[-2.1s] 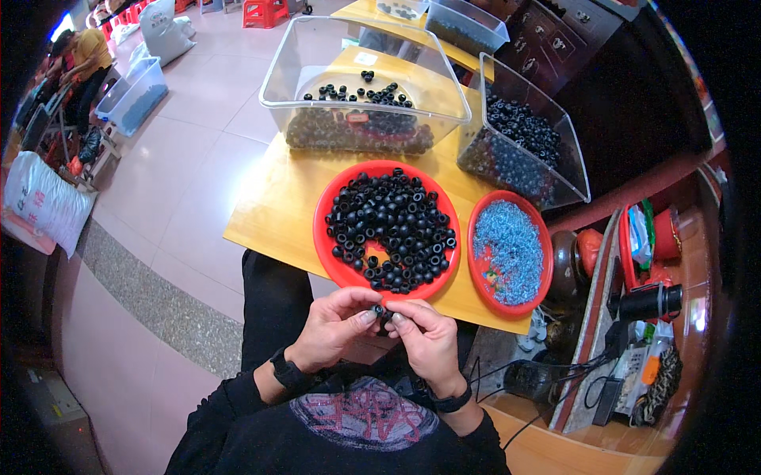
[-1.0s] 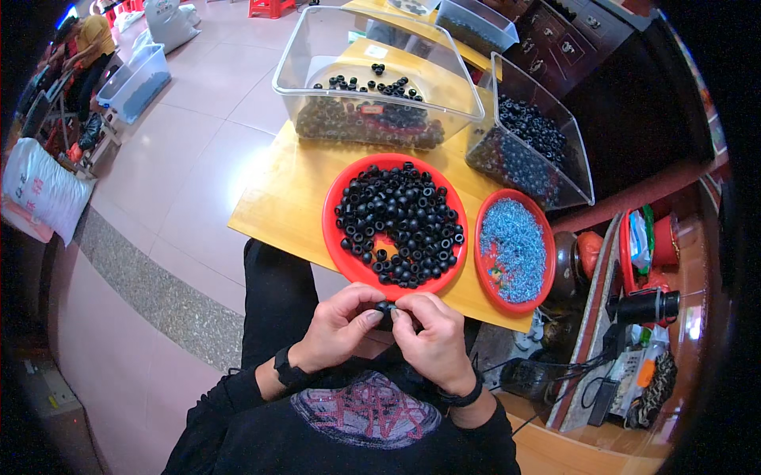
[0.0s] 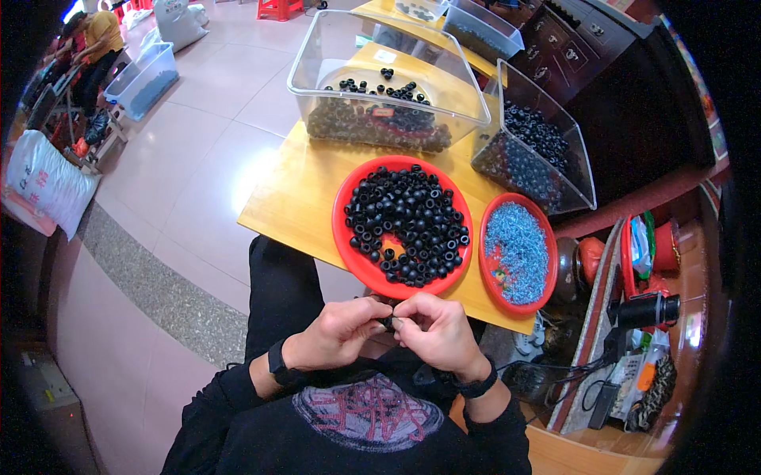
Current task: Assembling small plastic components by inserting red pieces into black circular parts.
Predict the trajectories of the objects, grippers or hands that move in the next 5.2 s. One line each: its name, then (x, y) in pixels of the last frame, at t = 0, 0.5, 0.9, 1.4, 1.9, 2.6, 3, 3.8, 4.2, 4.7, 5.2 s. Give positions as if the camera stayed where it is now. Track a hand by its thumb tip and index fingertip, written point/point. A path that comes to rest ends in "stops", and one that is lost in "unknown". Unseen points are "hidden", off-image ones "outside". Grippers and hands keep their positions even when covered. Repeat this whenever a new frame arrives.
left hand: (377, 325)/(388, 313) (377, 319)/(390, 308) (379, 323)/(394, 311) (378, 321)/(384, 305) (376, 324)/(383, 309) (374, 327)/(383, 315) (367, 323)/(384, 312) (384, 321)/(391, 293) (352, 284)/(355, 260) (354, 229)/(376, 202) (382, 263)/(397, 248)
right hand: (396, 322)/(393, 316) (394, 314)/(390, 311) (396, 319)/(395, 311) (393, 315)/(388, 313) (391, 317)/(390, 315) (388, 321)/(386, 314) (385, 326)/(365, 302) (386, 321)/(374, 313) (594, 169)/(593, 155) (471, 285)/(477, 266) (454, 292)/(462, 272)

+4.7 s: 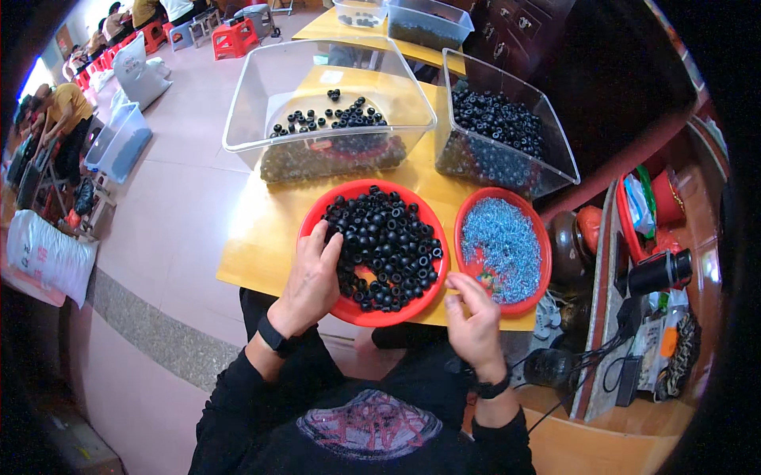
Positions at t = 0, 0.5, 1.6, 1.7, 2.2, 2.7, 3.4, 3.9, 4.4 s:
black plastic bead shell: hidden (369, 276) (350, 286) (349, 289) (343, 300) (354, 326) (363, 345) (349, 332) (339, 327)
small bluish metal spring: hidden hidden hidden hidden (494, 275) (424, 314) (364, 341) hidden hidden
left hand: (325, 264)/(340, 234) (355, 295)/(366, 278) (340, 295)/(345, 283) (341, 297)/(344, 284) (340, 309)/(341, 294) (346, 332)/(352, 316) (361, 355)/(363, 337) (348, 340)/(351, 325) (336, 333)/(339, 320)
right hand: (454, 298)/(458, 277) (440, 307)/(444, 286) (487, 289)/(482, 283) (487, 286)/(482, 282) (501, 281)/(497, 276) (429, 317)/(423, 311) (377, 352)/(369, 337) (389, 341)/(390, 303) (394, 310)/(392, 308)

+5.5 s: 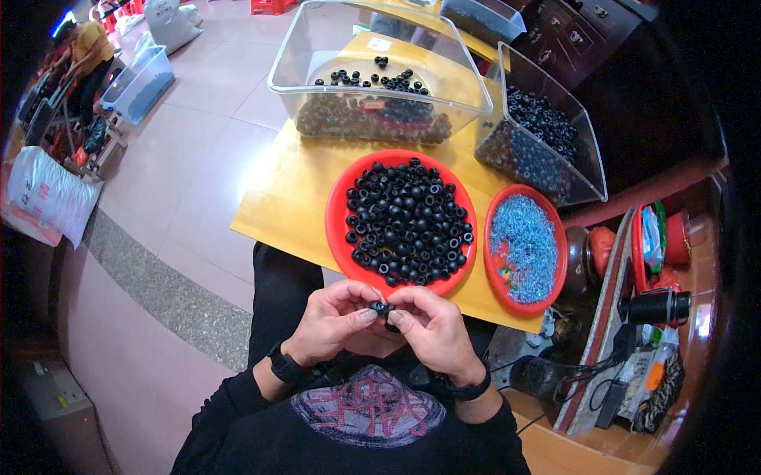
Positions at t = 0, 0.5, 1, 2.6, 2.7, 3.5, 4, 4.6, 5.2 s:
black plastic bead shell: (376, 308) (379, 308) (381, 314) (385, 329) (385, 329) (386, 325) (387, 322) (381, 315) (365, 297)
left hand: (371, 312)/(378, 298) (373, 313)/(380, 296) (376, 318)/(383, 304) (378, 332)/(388, 321) (378, 332)/(388, 321) (396, 338)/(415, 320) (376, 328)/(392, 305) (378, 324)/(386, 308) (361, 304)/(366, 286)
right hand: (394, 313)/(392, 306) (402, 314)/(399, 303) (398, 319)/(397, 310) (395, 325)/(392, 319) (394, 326)/(391, 319) (385, 338)/(371, 333) (400, 323)/(375, 306) (390, 314)/(388, 313) (408, 286)/(409, 280)

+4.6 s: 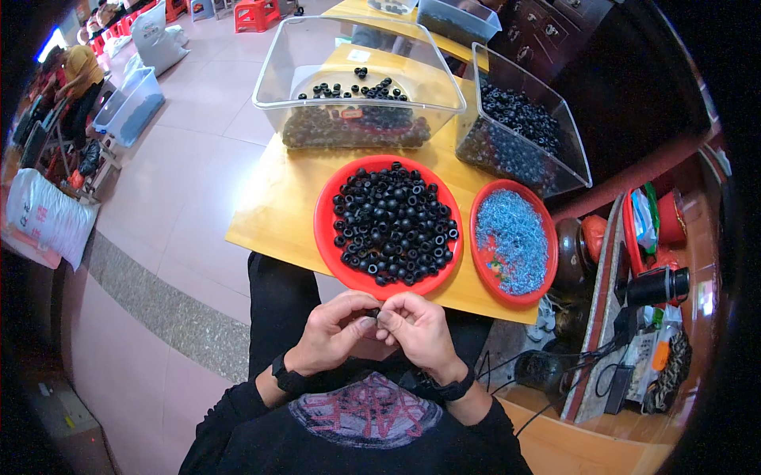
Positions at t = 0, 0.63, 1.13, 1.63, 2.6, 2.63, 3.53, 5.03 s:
black plastic bead shell: (373, 313) (357, 297) (357, 298) (383, 307) (382, 304) (382, 304) (383, 315) (381, 320)
left hand: (371, 322)/(378, 306) (354, 305)/(358, 287) (354, 306)/(357, 289) (382, 318)/(385, 299) (376, 311)/(380, 296) (377, 311)/(381, 295) (374, 321)/(382, 306) (374, 326)/(381, 311)
right hand: (382, 312)/(381, 312) (399, 285)/(399, 279) (402, 280)/(402, 276) (398, 312)/(398, 305) (402, 311)/(400, 302) (402, 310)/(401, 301) (395, 317)/(394, 312) (391, 323)/(388, 320)

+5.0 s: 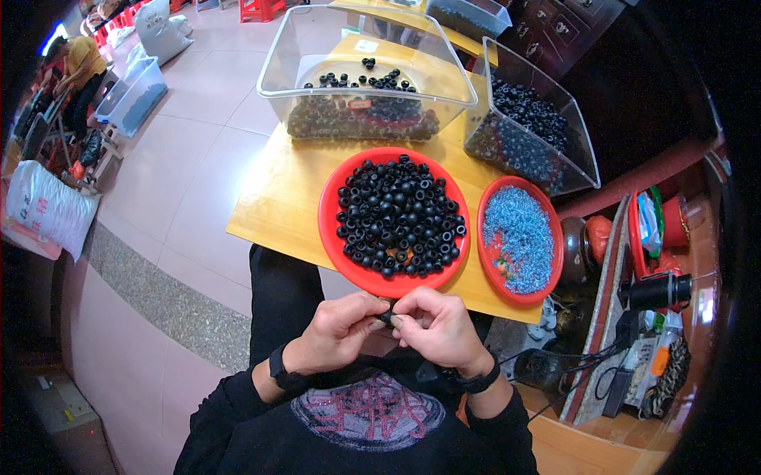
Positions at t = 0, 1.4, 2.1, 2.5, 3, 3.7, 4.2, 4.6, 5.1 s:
black plastic bead shell: (385, 317) hidden (541, 185) hidden hidden hidden hidden hidden hidden
black plastic bead shell: hidden hidden hidden hidden hidden (370, 277) (332, 314) (294, 344) (295, 365)
left hand: (377, 323)/(386, 308) (408, 324)/(420, 303) (373, 303)/(374, 282) (334, 264)/(334, 245) (345, 257)/(349, 246) (369, 289)/(369, 275) (331, 323)/(326, 312) (289, 344)/(288, 339) (288, 371)/(285, 348)
right hand: (395, 321)/(392, 317) (395, 325)/(378, 322) (556, 185)/(535, 173) (547, 194)/(544, 178) (525, 274)/(525, 270) (500, 275)/(495, 271) (507, 275)/(500, 269) stops

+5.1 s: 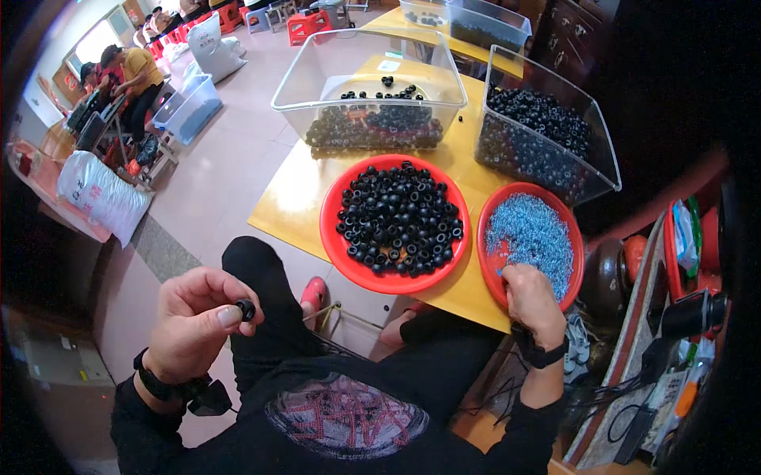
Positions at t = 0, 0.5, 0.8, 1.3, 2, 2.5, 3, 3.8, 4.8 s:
black plastic bead shell: (244, 310) (347, 245) (359, 243) (363, 235) (372, 235) (339, 217) (330, 226) (337, 227) (369, 250)
left hand: (233, 310)/(241, 296) (343, 251)/(350, 237) (358, 256)/(362, 234) (355, 239)/(367, 224) (366, 241)/(375, 229) (331, 220)/(339, 207) (322, 227)/(329, 217) (330, 230)/(338, 219) (362, 253)/(374, 240)
right hand: (514, 286)/(510, 282) (518, 287)/(514, 282) (445, 277)/(444, 266) (382, 238)/(380, 221) (380, 247)/(377, 224) (420, 276)/(419, 262) (396, 271)/(394, 258) (372, 245)/(369, 239) (391, 257)/(388, 248)

